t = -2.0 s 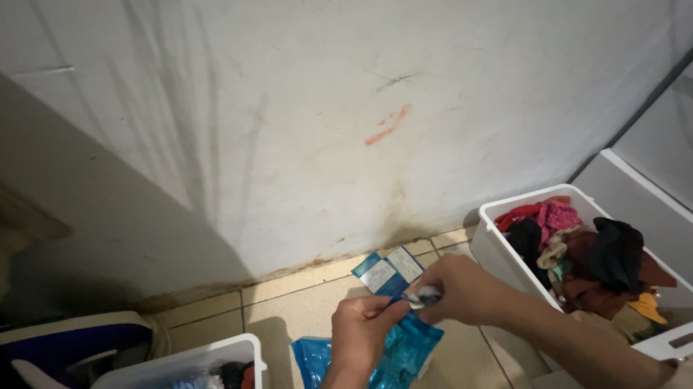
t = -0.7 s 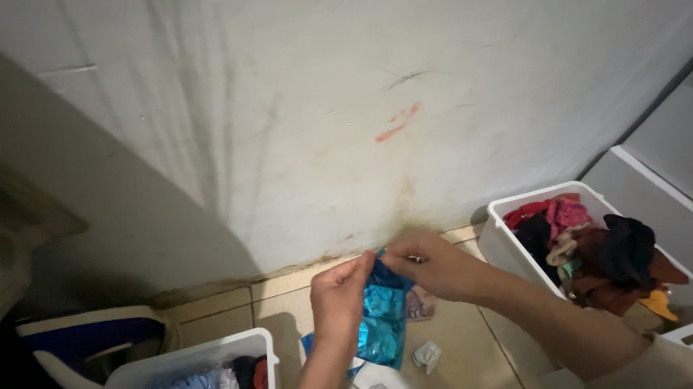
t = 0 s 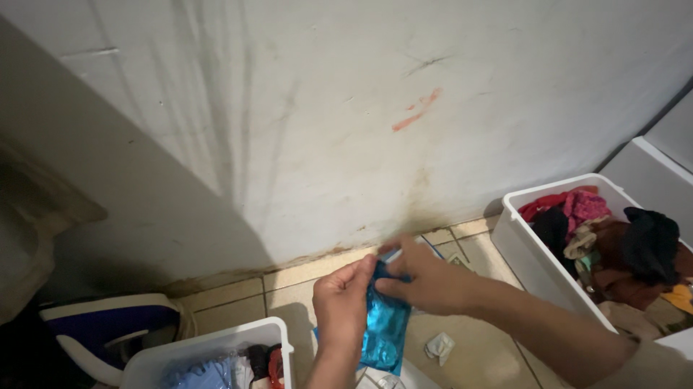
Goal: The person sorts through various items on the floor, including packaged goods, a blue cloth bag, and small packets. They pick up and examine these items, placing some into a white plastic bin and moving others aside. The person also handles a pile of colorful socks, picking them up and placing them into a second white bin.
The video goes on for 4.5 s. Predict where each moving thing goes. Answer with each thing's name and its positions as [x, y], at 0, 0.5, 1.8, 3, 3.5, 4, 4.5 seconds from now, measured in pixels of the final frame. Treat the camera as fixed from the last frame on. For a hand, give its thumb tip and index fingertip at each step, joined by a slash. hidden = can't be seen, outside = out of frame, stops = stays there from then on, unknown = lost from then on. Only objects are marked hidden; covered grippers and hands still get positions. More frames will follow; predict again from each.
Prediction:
shiny blue foil pouch: [386, 322] [347, 312] [380, 321] [396, 329] [408, 332] [393, 320] [362, 304]
flat blue foil packet: [338, 341] [338, 341] [357, 261] [380, 279] [394, 277] [379, 259] [358, 240]
crumpled silvery wrapper: [439, 347] hidden [436, 345] [417, 289] [420, 304] hidden hidden
left hand: [369, 263]/[378, 261] [321, 258]/[326, 264] [354, 270]/[355, 287] [397, 310]/[376, 305] [406, 308]/[396, 303] [379, 278]/[378, 289] [338, 244]/[334, 253]
right hand: [380, 290]/[394, 291] [399, 316]/[397, 307] [449, 353]/[448, 341] [426, 283]/[421, 276] [419, 294]/[422, 296] [399, 296]/[402, 302] [415, 332]/[427, 324]

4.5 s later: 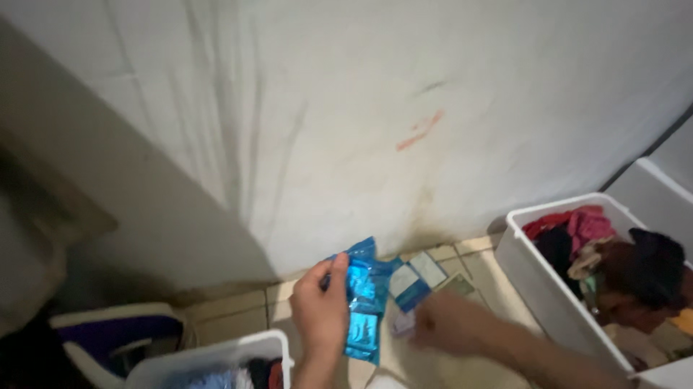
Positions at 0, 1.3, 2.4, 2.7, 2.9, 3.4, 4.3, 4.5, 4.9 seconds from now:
shiny blue foil pouch: [365, 313] [387, 276] [345, 280] [257, 373] outside outside outside outside outside
left hand: [342, 253]/[338, 262] [362, 218]/[365, 228] [349, 263]/[303, 212] [264, 364]/[225, 296] outside/[219, 332] outside/[189, 350] outside/[201, 337] [225, 363]/[222, 304] [369, 297]/[355, 272]
right hand: [418, 344]/[430, 336] [383, 253]/[372, 223] [353, 236]/[357, 197] [272, 350]/[264, 283] [276, 368]/[264, 342] [254, 373]/[244, 358] [244, 370]/[228, 366] [291, 302]/[276, 297] [436, 263]/[428, 252]

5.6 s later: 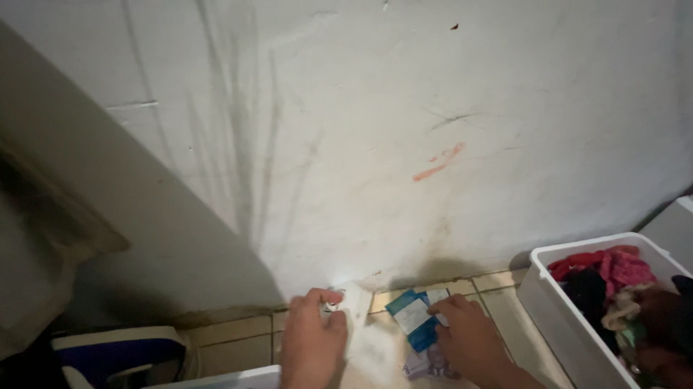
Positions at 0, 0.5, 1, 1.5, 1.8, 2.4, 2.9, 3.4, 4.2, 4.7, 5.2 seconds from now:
blue sachet with white label: [413, 318] [416, 320] [406, 290] [292, 347] outside outside outside stops
blue sachet with white label: [437, 296] [433, 311] [429, 327] [303, 387] hidden hidden hidden hidden hidden hidden hidden
purple banknote: [427, 365] [427, 365] [427, 365] [427, 365] [427, 365] [427, 365] [427, 365] [444, 382] [479, 361] [344, 372] outside
green banknote: [460, 351] [460, 351] [460, 351] [460, 351] [460, 351] [460, 351] [460, 351] [460, 351] [478, 347] [331, 349] hidden
white face mask package: [363, 330] [357, 343] [352, 353] stops
left hand: [337, 318]/[335, 304] [348, 369]/[328, 335] [401, 324]/[384, 300] [299, 327]/[305, 317] outside/[218, 360] outside/[223, 388] [348, 370]/[338, 313] outside/[429, 380] outside/[443, 382] [349, 328]/[326, 294] outside/[207, 359]
right hand: [442, 332]/[433, 313] [431, 336]/[436, 296] [420, 286]/[420, 293] [321, 333]/[323, 338] outside/[240, 357] outside [424, 342]/[413, 312] [454, 368]/[445, 347] [478, 375]/[481, 346] [380, 331]/[389, 301] outside

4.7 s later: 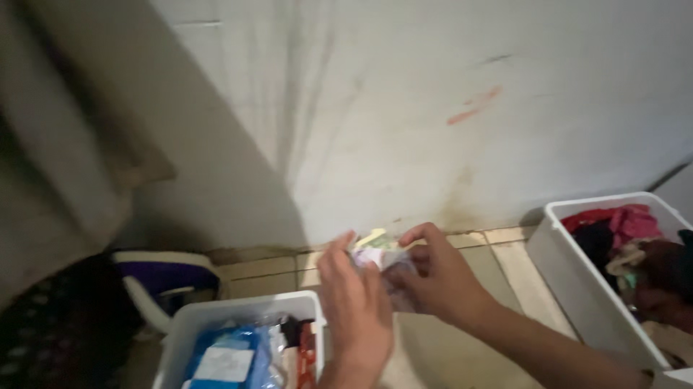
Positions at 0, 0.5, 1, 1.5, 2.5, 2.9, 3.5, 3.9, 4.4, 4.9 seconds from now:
purple banknote: [384, 265] outside hidden hidden hidden hidden hidden hidden hidden hidden
white face mask package: [370, 290] [370, 290] [370, 290] [367, 290] [461, 279] [454, 275] stops
small purple packet: hidden outside hidden hidden hidden outside [448, 318] stops
small white printed sachet: hidden hidden hidden hidden hidden hidden [423, 368] [426, 368] [427, 372] [407, 305]
small clear plastic packet: hidden hidden hidden hidden hidden hidden outside outside outside [419, 306]
left hand: [371, 264]/[349, 236] [251, 308]/[242, 283] [270, 317]/[272, 292] [333, 315]/[333, 284] [346, 341]/[342, 313] [342, 355]/[340, 317] [416, 373]/[414, 352] [423, 371]/[419, 356] [414, 366]/[416, 357] [397, 311]/[396, 304]
right hand: [396, 275]/[405, 250] outside [329, 317]/[322, 315] [380, 354]/[382, 295] [468, 358]/[464, 342] outside/[462, 381] outside/[476, 381] outside/[473, 386] outside/[465, 388] [422, 306]/[426, 301]

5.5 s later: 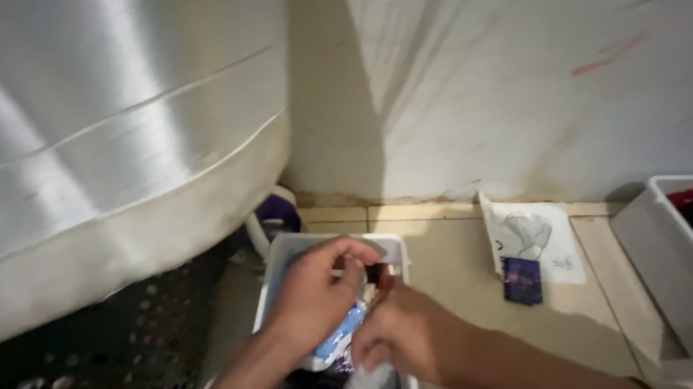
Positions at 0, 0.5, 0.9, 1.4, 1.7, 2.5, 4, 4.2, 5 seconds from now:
thin clear-wrapped item: hidden hidden outside hidden hidden [385, 321] hidden hidden hidden
tiny red item: hidden hidden outside outside outside outside hidden [518, 321] hidden
left hand: [359, 260]/[370, 259] [392, 259]/[403, 255] [499, 299]/[502, 275] [531, 363]/[535, 339] [550, 344]/[535, 325] [375, 338]/[358, 325] [497, 294]/[483, 281] [479, 263]/[471, 250] [414, 275]/[411, 273]
right hand: [379, 366]/[367, 364] [397, 372]/[385, 377] [523, 323]/[516, 327] outside [555, 355]/[553, 340] [401, 306]/[382, 311] outside [500, 337]/[498, 330] [380, 338]/[380, 333]

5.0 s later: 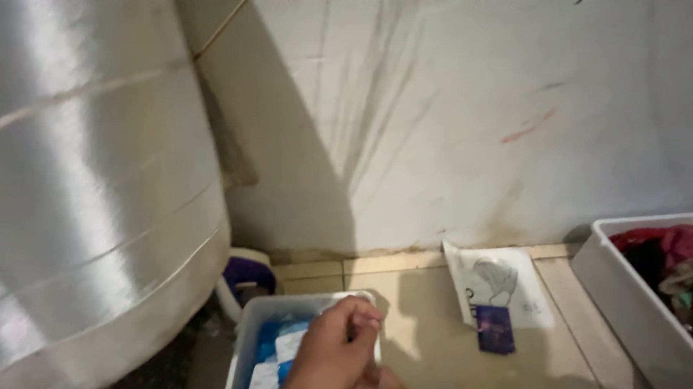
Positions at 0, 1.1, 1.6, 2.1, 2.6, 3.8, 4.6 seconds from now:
white face mask package: [498, 285] [486, 294] [490, 289] [474, 286] [428, 296] [390, 288] [390, 288]
small purple packet: [495, 328] [495, 328] [493, 321] [483, 324] [469, 272] [398, 312] hidden
left hand: [376, 323]/[375, 322] [454, 338]/[444, 322] [467, 333]/[454, 319] [464, 330]/[456, 325] [390, 309]/[391, 306] [628, 304]/[573, 283] outside/[608, 266]
right hand: outside/[347, 386] outside/[530, 384] [483, 341]/[488, 332] [482, 339]/[482, 333] [476, 276]/[472, 270] [692, 249]/outside outside

